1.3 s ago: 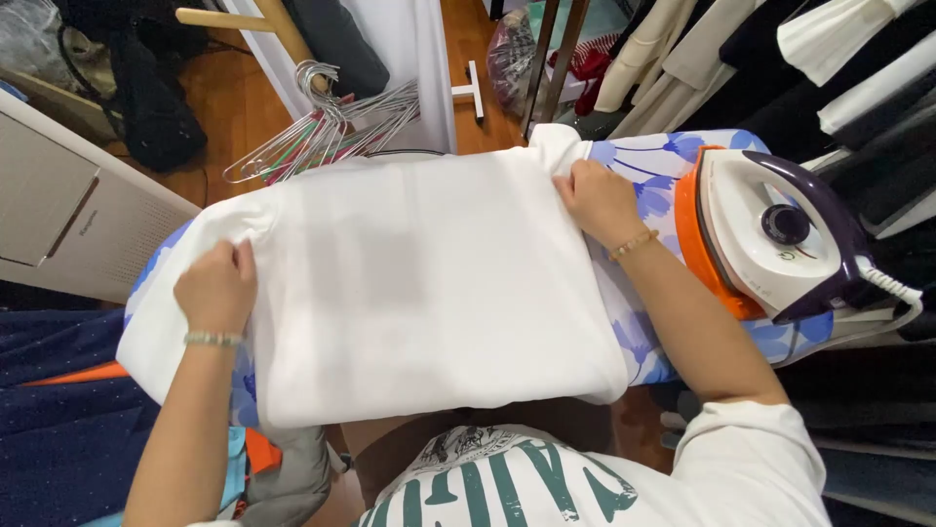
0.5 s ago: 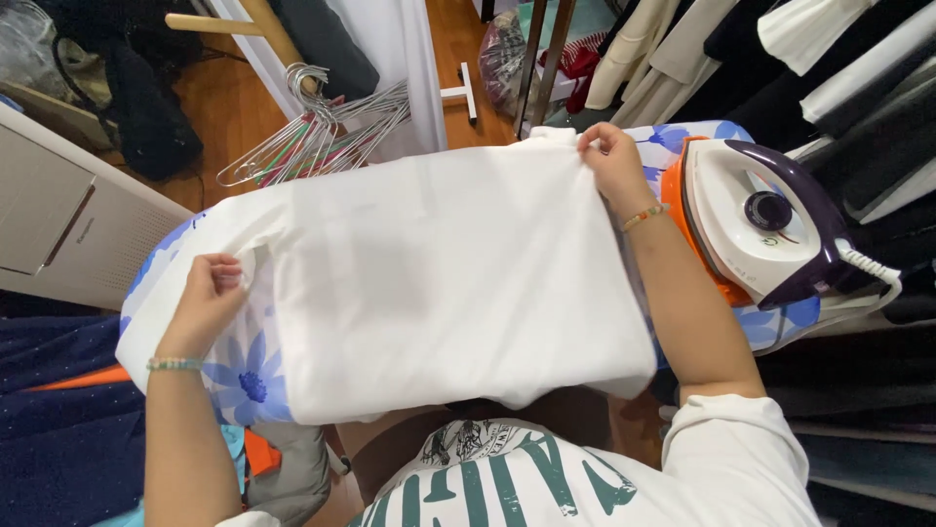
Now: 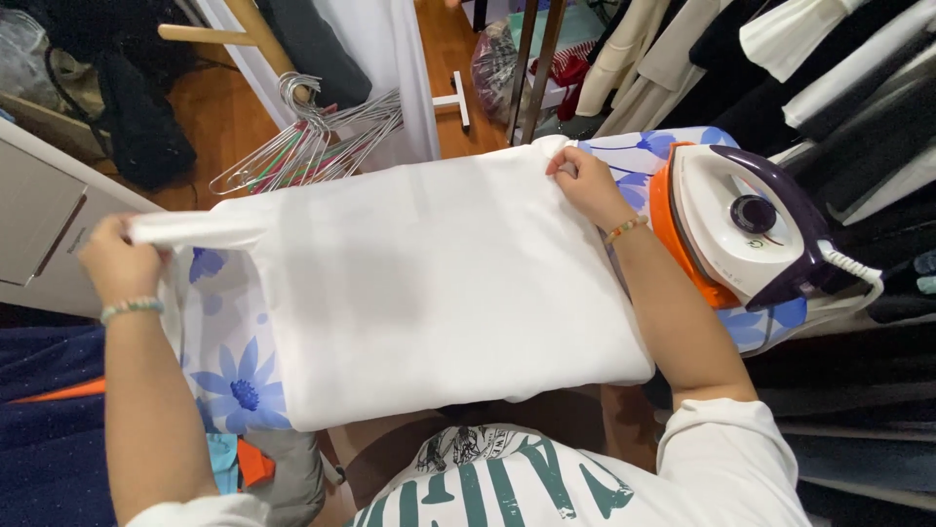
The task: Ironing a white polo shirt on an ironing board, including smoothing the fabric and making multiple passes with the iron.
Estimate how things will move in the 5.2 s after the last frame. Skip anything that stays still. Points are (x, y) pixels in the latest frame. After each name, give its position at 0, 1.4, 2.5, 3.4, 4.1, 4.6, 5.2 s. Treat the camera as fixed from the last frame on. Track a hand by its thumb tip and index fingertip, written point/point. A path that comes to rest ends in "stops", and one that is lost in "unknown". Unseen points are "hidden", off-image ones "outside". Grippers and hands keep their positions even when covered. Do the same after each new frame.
white polo shirt: (446, 281) (441, 280) (430, 284) (435, 297) (434, 286) (426, 285) (426, 285)
white and purple iron: (747, 222) (747, 222) (747, 222) (747, 222) (741, 214) (672, 179) (420, 168)
left hand: (153, 253)/(143, 221) (258, 221)/(252, 222) (280, 340)/(273, 344) (271, 397)/(266, 409) (421, 330)/(402, 279) (450, 347)/(433, 294) (454, 373)/(442, 310)
right hand: (560, 173)/(551, 175) (559, 158)/(549, 152) (584, 287)/(572, 279) (631, 353)/(627, 358) (745, 197)/(806, 183) (681, 159)/(738, 158) (413, 158)/(432, 133)

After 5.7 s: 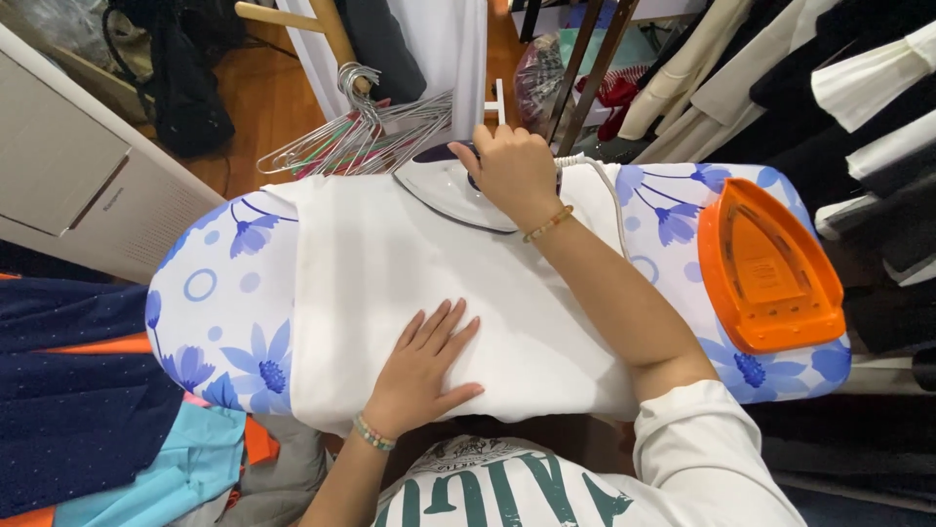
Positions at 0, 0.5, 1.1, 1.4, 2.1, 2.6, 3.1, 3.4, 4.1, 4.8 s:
white and purple iron: (471, 183) (470, 194) (453, 221) (452, 201) (438, 212) (437, 193) (430, 186) (402, 215) (396, 212) (384, 229)
left hand: (486, 389)/(479, 322) (433, 364)/(439, 336) (316, 302)/(312, 280) (311, 307)/(308, 283) (309, 306)/(307, 284) (310, 306)/(307, 285) (309, 306)/(307, 286) (310, 306)/(307, 285) (310, 306)/(307, 286) (306, 305)/(299, 285)
right hand: (453, 151)/(488, 156) (463, 148)/(484, 165) (444, 169)/(468, 183) (442, 161)/(467, 170) (418, 204)/(453, 176) (424, 176)/(451, 162) (400, 162)/(427, 147) (376, 206)/(400, 176) (365, 199)/(393, 176) (357, 224)/(382, 194)

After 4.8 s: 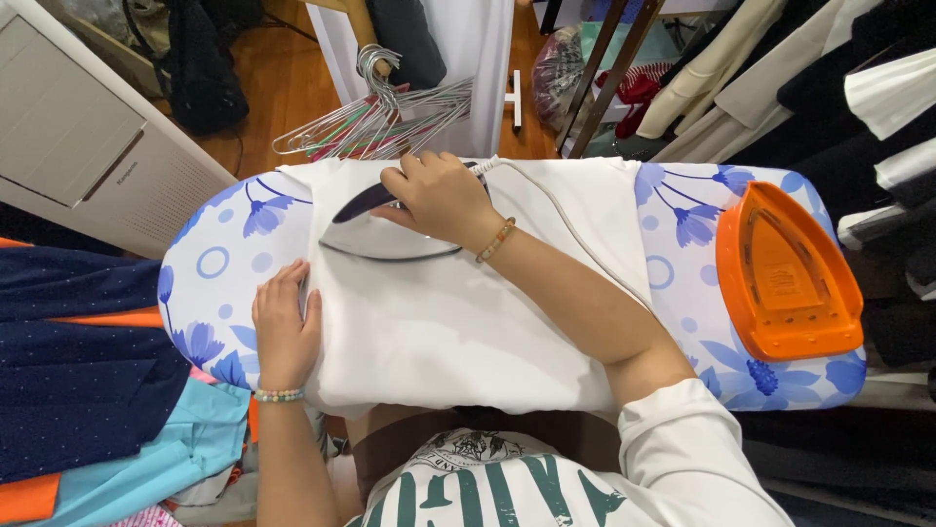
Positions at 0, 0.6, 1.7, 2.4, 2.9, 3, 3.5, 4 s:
white and purple iron: (398, 217) (399, 212) (378, 213) (395, 209) (394, 236) (393, 247) (403, 266) (397, 245)
left hand: (316, 290)/(309, 269) (308, 290)/(305, 271) (307, 292)/(303, 276) (295, 293)/(297, 274) (286, 300)/(294, 275) (287, 298)/(293, 278) (280, 296)/(287, 298) (281, 300)/(287, 299)
right hand: (371, 210)/(398, 181) (372, 202)/(401, 180) (359, 205)/(375, 169) (362, 196)/(396, 175) (367, 232)/(396, 206) (367, 246)/(395, 213) (380, 269)/(396, 226) (375, 246)/(402, 210)

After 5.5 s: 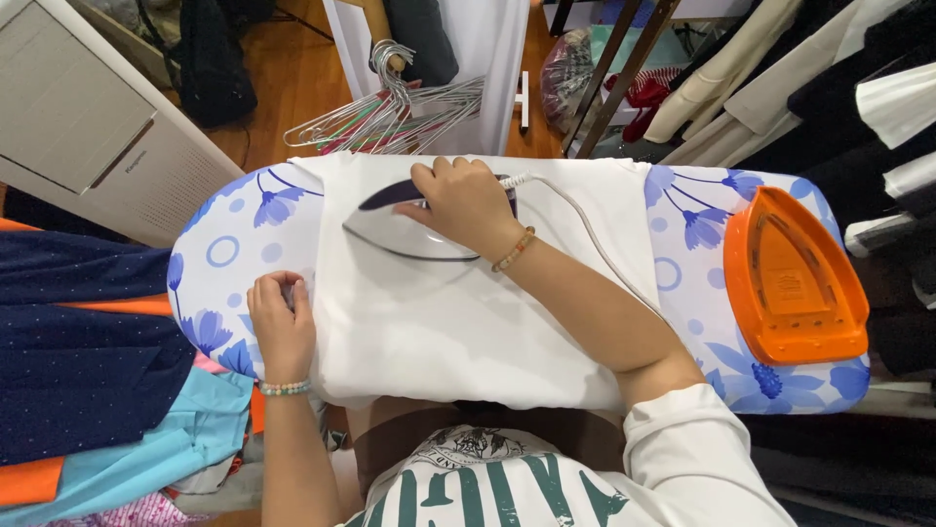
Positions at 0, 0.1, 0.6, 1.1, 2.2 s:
white and purple iron: (421, 217) (418, 230) (419, 236) (417, 239) (409, 246)
right hand: (398, 211)/(428, 185) (399, 227)/(426, 197) (400, 238)/(422, 200) (400, 239)/(422, 202) (394, 247)/(420, 215)

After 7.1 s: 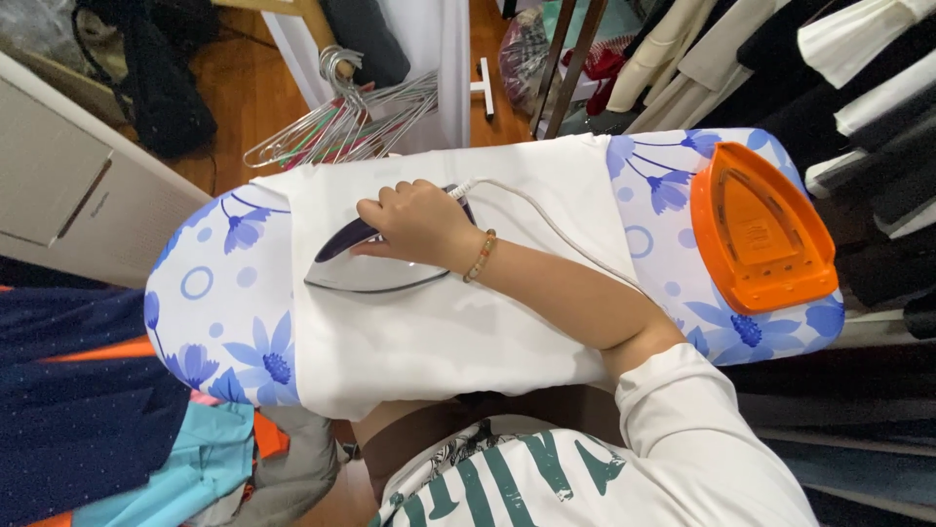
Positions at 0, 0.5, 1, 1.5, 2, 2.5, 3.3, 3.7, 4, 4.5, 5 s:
white and purple iron: (380, 250) (381, 249) (384, 255) (391, 253) (409, 233) (425, 234) (428, 248) (421, 245) (426, 253) (439, 245) (446, 238)
right hand: (353, 249)/(380, 218) (355, 252)/(380, 220) (359, 258)/(387, 223) (370, 251)/(397, 215) (393, 232)/(422, 202) (406, 235)/(437, 205) (414, 251)/(440, 214) (409, 246)/(438, 215) (412, 253)/(440, 217) (425, 246)/(456, 212) (439, 237)/(468, 204)

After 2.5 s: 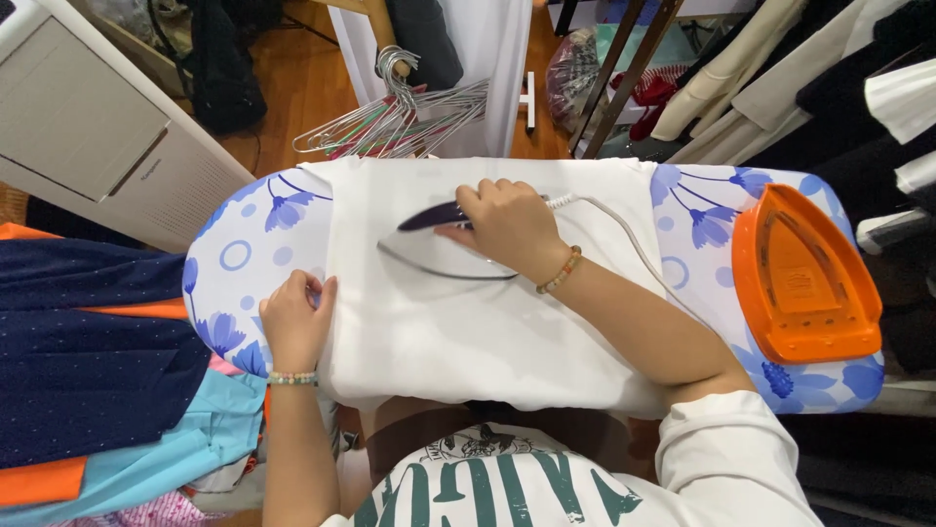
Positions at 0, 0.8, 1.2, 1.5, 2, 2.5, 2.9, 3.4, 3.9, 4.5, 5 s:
white and purple iron: (458, 236) (459, 249) (453, 246) (456, 254) (470, 248) (478, 243) (479, 234) (500, 315) (558, 185) (565, 196) (596, 185)
right hand: (439, 234)/(473, 208) (445, 251)/(475, 218) (441, 245)/(473, 218) (443, 252)/(475, 220) (457, 247)/(491, 218) (471, 240)/(504, 211) (472, 234)/(503, 210) (498, 332)/(521, 292) (553, 177)/(607, 164) (555, 181)/(614, 168) (583, 155)/(640, 161)

